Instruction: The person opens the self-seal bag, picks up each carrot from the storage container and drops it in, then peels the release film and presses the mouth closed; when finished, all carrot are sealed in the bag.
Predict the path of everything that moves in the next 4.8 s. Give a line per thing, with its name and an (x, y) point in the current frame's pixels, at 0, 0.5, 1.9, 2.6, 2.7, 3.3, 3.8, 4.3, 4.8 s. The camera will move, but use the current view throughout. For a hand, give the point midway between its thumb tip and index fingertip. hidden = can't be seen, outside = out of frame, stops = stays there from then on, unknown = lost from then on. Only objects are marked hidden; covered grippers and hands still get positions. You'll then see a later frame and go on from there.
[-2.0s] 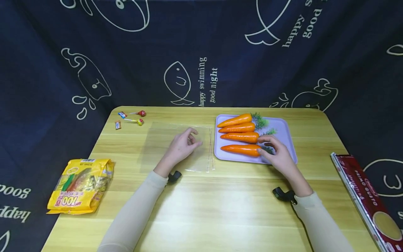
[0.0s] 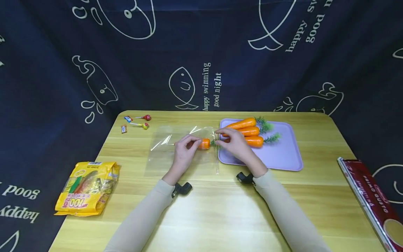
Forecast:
orange carrot: hidden (197, 142) (197, 142) (197, 142) (197, 142) (193, 142) (219, 147) (223, 163) (225, 158)
orange carrot: (251, 141) (246, 141) hidden (195, 150) (195, 150) (194, 150) (233, 143) (236, 162) (237, 159)
clear self-seal plastic bag: (183, 150) (183, 149) (183, 149) (188, 151) (189, 150) (189, 149) (220, 128) (223, 146) (225, 143)
left hand: (205, 141) (205, 141) (206, 141) (207, 132) (208, 128) (209, 123) (195, 99) (203, 108) (211, 106)

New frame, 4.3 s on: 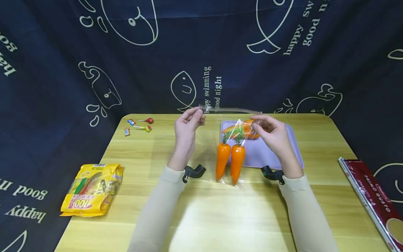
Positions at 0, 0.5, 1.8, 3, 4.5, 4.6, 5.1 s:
orange carrot: (222, 159) (224, 154) (220, 154) (193, 139) (202, 149) (202, 150) (225, 152)
orange carrot: (237, 162) (237, 159) (231, 159) (204, 143) (206, 153) (209, 153) (240, 155)
clear self-seal plastic bag: (224, 146) (226, 143) (219, 146) (198, 128) (203, 136) (204, 137) (223, 141)
thin clear release film strip: hidden hidden hidden (262, 105) (288, 149) stops
left hand: (204, 109) (212, 108) (219, 111) (174, 99) (181, 104) (182, 104) (191, 107)
right hand: (257, 122) (256, 116) (226, 106) (296, 101) unknown

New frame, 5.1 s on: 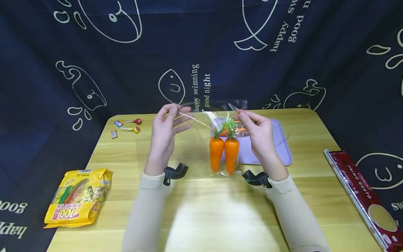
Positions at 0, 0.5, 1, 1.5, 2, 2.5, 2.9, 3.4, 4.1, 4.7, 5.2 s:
orange carrot: (216, 153) (214, 156) (213, 158) (212, 157) (212, 156) (212, 156) (208, 153) (210, 151) (209, 146) (211, 151) (216, 151)
orange carrot: (231, 153) (229, 156) (228, 158) (228, 156) (228, 156) (228, 156) (224, 155) (225, 153) (223, 152) (228, 153) (234, 151)
clear self-seal plastic bag: (213, 140) (213, 144) (213, 145) (212, 147) (213, 148) (213, 148) (212, 146) (213, 144) (212, 143) (214, 144) (217, 143)
left hand: (180, 106) (197, 114) (196, 118) (192, 118) (192, 121) (190, 122) (194, 121) (203, 123) (214, 120) (208, 119) (205, 119)
right hand: (240, 112) (242, 114) (242, 117) (242, 117) (243, 119) (245, 121) (241, 123) (240, 122) (224, 122) (230, 120) (239, 118)

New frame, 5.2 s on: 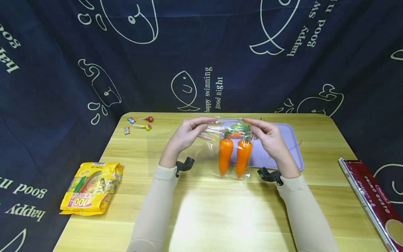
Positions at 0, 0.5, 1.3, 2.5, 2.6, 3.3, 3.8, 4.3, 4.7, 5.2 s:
orange carrot: (225, 155) (223, 157) (222, 194) (220, 199) stops
orange carrot: (243, 156) (241, 158) (240, 196) (238, 201) stops
orange carrot: (244, 139) (244, 139) (244, 139) (244, 139) (244, 139) (243, 136) (244, 135) (245, 134) (247, 128) (222, 124)
clear self-seal plastic bag: (227, 147) (225, 149) (221, 187) (221, 193) stops
clear self-seal plastic bag: (175, 150) (175, 150) (175, 150) (180, 148) (180, 146) (184, 145) (185, 143) stops
left hand: (216, 123) (210, 127) (203, 148) (206, 141) (206, 143) (208, 141) (210, 143) (208, 139) (204, 129) (205, 127)
right hand: (250, 124) (251, 127) (242, 153) (264, 130) (264, 128) (260, 132) (259, 134) (259, 134) (261, 128) (234, 122)

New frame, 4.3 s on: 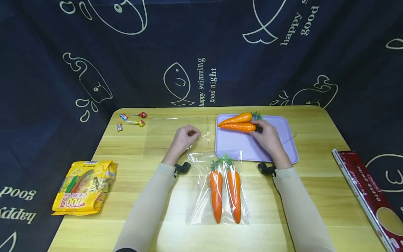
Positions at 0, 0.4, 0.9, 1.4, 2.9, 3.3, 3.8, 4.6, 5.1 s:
orange carrot: (240, 127) (242, 120) (216, 116) (196, 125) (194, 135) stops
orange carrot: (239, 118) (239, 118) (239, 118) (239, 118) (237, 118) (221, 116) (197, 124) stops
left hand: (203, 133) (198, 124) (200, 121) (203, 122) (198, 122) (198, 121) stops
right hand: (254, 127) (256, 121) (229, 115) (203, 123) (250, 113) (235, 111) (204, 121) (211, 127) (204, 137)

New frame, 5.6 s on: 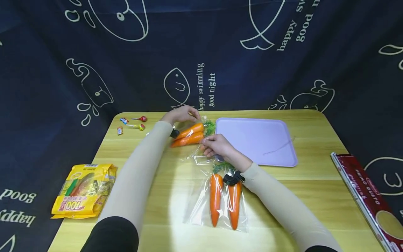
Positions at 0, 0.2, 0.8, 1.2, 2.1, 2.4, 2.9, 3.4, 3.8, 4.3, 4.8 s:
orange carrot: (190, 139) (190, 140) (194, 131) (222, 123) (225, 131) (224, 130) hidden hidden hidden hidden (210, 136)
orange carrot: (191, 130) (192, 130) (185, 125) (212, 122) (216, 129) (216, 129) (211, 135) (213, 134) (212, 134) (209, 137) (202, 133)
clear self-seal plastic bag: (183, 140) (184, 140) (195, 109) (214, 108) (220, 116) (220, 114) (223, 116) (224, 116) (223, 117) (221, 117) (208, 119)
left hand: (200, 120) (202, 120) (182, 85) (182, 83) (196, 92) (198, 92) (202, 94) (204, 94) (204, 95) (201, 94) (187, 91)
right hand: (205, 143) (204, 143) (220, 116) (241, 92) (249, 96) (248, 93) (202, 92) (204, 91) (204, 91) (203, 90) (211, 82)

